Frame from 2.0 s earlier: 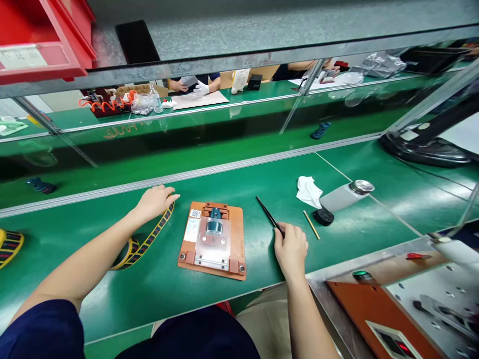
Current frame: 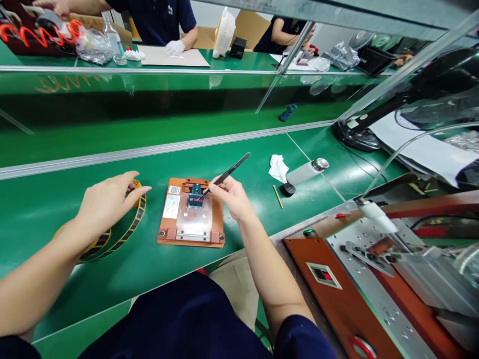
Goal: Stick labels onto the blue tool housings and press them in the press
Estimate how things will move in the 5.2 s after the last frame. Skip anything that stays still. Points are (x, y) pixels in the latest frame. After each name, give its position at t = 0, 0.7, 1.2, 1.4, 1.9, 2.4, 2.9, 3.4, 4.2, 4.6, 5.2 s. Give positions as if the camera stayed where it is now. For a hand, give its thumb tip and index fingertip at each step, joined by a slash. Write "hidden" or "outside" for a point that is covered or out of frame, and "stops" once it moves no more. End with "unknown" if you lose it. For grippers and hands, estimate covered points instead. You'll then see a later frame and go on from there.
black tweezers: (228, 173) (227, 174) (227, 174) (227, 174) (227, 176) (250, 185) (251, 202) stops
orange jig with clear hinged lid: (192, 213) (192, 213) (192, 213) (192, 213) (192, 213) (196, 214) (192, 218) (192, 218) (198, 226) stops
blue tool housing: (196, 195) (196, 195) (196, 195) (196, 195) (196, 195) (196, 195) (196, 195) (196, 196) (196, 198) (231, 205) (220, 209)
left hand: (151, 189)/(143, 180) (189, 243)/(196, 225) (190, 241)/(197, 223) (195, 238)/(201, 216) (199, 239)/(202, 210) (196, 231)/(198, 210) (184, 283)/(197, 277) (180, 280)/(196, 281) (195, 187)/(195, 174) (234, 194)/(232, 181) (225, 186)/(223, 184)
right hand: (209, 185)/(211, 185) (208, 186)/(211, 187) (208, 187)/(211, 187) (208, 187)/(210, 186) (211, 185)/(213, 185) (244, 195)/(243, 191) (224, 208)/(216, 198) (202, 207)/(191, 203) (190, 217)/(202, 194) (224, 209)/(224, 209) (233, 196)/(209, 211)

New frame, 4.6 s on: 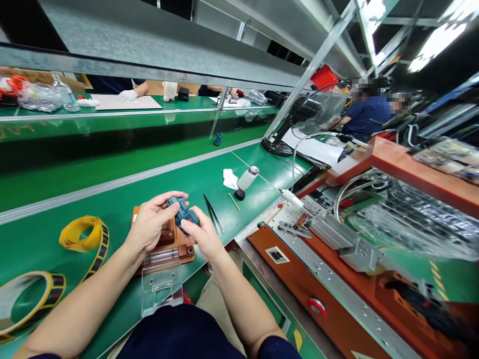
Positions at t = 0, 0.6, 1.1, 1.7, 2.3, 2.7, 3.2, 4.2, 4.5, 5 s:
blue tool housing: (183, 212) (175, 218) (169, 222) (245, 224) (433, 290) outside outside outside hidden hidden
blue tool housing: (423, 307) (423, 307) (423, 307) (423, 307) (443, 310) (457, 310) outside (308, 302) (251, 256) outside
left hand: (183, 203)/(184, 195) (178, 199)/(179, 200) (176, 202)/(174, 210) (237, 232)/(231, 220) (392, 281)/(358, 258) (436, 320)/(439, 301) (469, 337)/(462, 312) (320, 251)/(314, 232) (237, 265)/(242, 250) (9, 189)/outside
right hand: (181, 219)/(184, 220) (186, 207)/(171, 225) unknown

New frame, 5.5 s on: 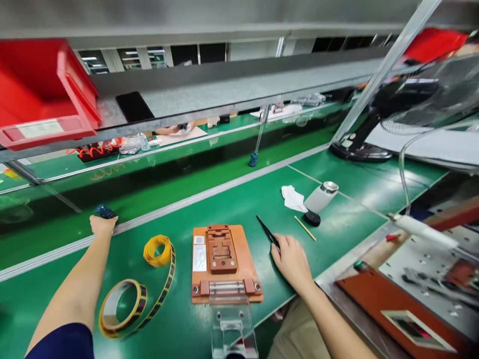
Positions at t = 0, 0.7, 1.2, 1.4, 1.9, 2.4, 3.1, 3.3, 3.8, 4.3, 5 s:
black tweezers: (268, 232) (268, 229) (270, 229) (271, 230) (271, 230) (279, 230) stops
yellow label strip roll: (153, 297) (152, 288) (153, 282) (151, 282) (156, 294) stops
orange jig with clear hinged lid: (224, 261) (224, 261) (224, 261) (224, 261) (224, 261) (221, 269) (220, 253) (218, 245) (216, 252) (222, 285) (223, 283)
blue tool housing: (254, 159) (254, 159) (254, 159) (254, 159) (254, 159) (254, 159) (254, 159) (245, 167) (235, 176) (220, 228) (226, 252)
right hand: (274, 243)/(273, 235) (268, 234)/(267, 227) (270, 236)/(268, 228) (270, 236)/(268, 229) (271, 237)/(268, 229) (279, 237)/(276, 232) (247, 175)/(246, 169) (243, 164)/(242, 157) (234, 173)/(234, 169) (210, 211)/(224, 216) (224, 273)/(220, 234)

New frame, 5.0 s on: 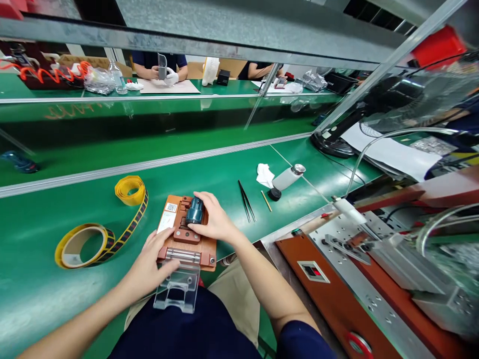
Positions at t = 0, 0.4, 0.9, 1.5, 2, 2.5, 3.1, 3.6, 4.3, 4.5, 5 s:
black tweezers: (246, 200) (246, 200) (246, 200) (246, 198) (248, 194) (225, 172) (164, 169) (225, 179) (227, 191) stops
yellow label strip roll: (120, 237) (120, 237) (120, 237) (120, 237) (125, 231) (123, 243) (126, 247) (128, 242) (128, 246) stops
left hand: (174, 250)/(173, 226) (186, 254)/(178, 228) (167, 282)/(185, 280) (166, 199)/(167, 197) (150, 182)/(144, 179) (132, 191)/(125, 189) (138, 198)/(134, 199) (157, 190)/(142, 186) (194, 263)/(203, 245) (193, 262)/(203, 244) (192, 259)/(204, 244)
right hand: (189, 226)/(192, 194) (190, 227)/(191, 199) (232, 202)/(230, 194) (250, 208)/(250, 206) (254, 208)/(253, 206) (209, 185)/(210, 182) (150, 182)/(155, 179) (204, 191)/(207, 190) (209, 204)/(211, 205) stops

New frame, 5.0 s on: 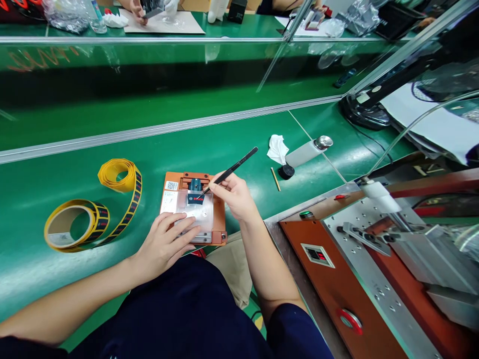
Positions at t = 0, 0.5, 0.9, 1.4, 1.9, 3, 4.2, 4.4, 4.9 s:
black tweezers: (232, 170) (233, 170) (234, 171) (237, 175) (252, 176) (250, 181) stops
orange jig with clear hinged lid: (194, 208) (194, 208) (194, 208) (194, 208) (193, 208) (192, 211) (186, 217) stops
blue tool housing: (195, 191) (195, 191) (195, 191) (195, 191) (195, 191) (194, 192) (208, 181) (220, 178) (221, 182)
left hand: (189, 241)/(202, 228) (188, 240)/(202, 229) (189, 241)/(201, 228) (196, 239)/(202, 208) (197, 225)/(195, 195) (177, 278)/(192, 277) (206, 163)/(207, 152) (221, 160)/(221, 152) (225, 157)/(226, 151)
right hand: (209, 184)/(211, 184) (209, 186)/(211, 186) (209, 186)/(212, 186) (208, 188)/(210, 186) (246, 187)/(246, 180) (202, 204)/(191, 199) (199, 203)/(213, 178) (214, 202)/(229, 173) (235, 171)/(218, 187)

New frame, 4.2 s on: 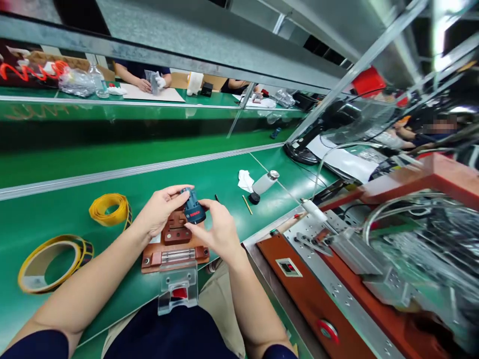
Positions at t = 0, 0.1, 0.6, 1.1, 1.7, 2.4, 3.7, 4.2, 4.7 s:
blue tool housing: (192, 206) (201, 203) (202, 206) (191, 205) (194, 197) (217, 202) hidden hidden hidden
left hand: (191, 192)/(192, 184) (201, 189)/(201, 184) (204, 187)/(205, 183) (193, 186)/(193, 192) (191, 178)/(192, 182) (216, 202)/(213, 180) unknown
right hand: (186, 224)/(196, 203) (198, 221)/(208, 199) (212, 197)/(201, 211) (198, 205)/(190, 208) (193, 212)/(199, 192) (215, 219)/(227, 201) outside outside outside

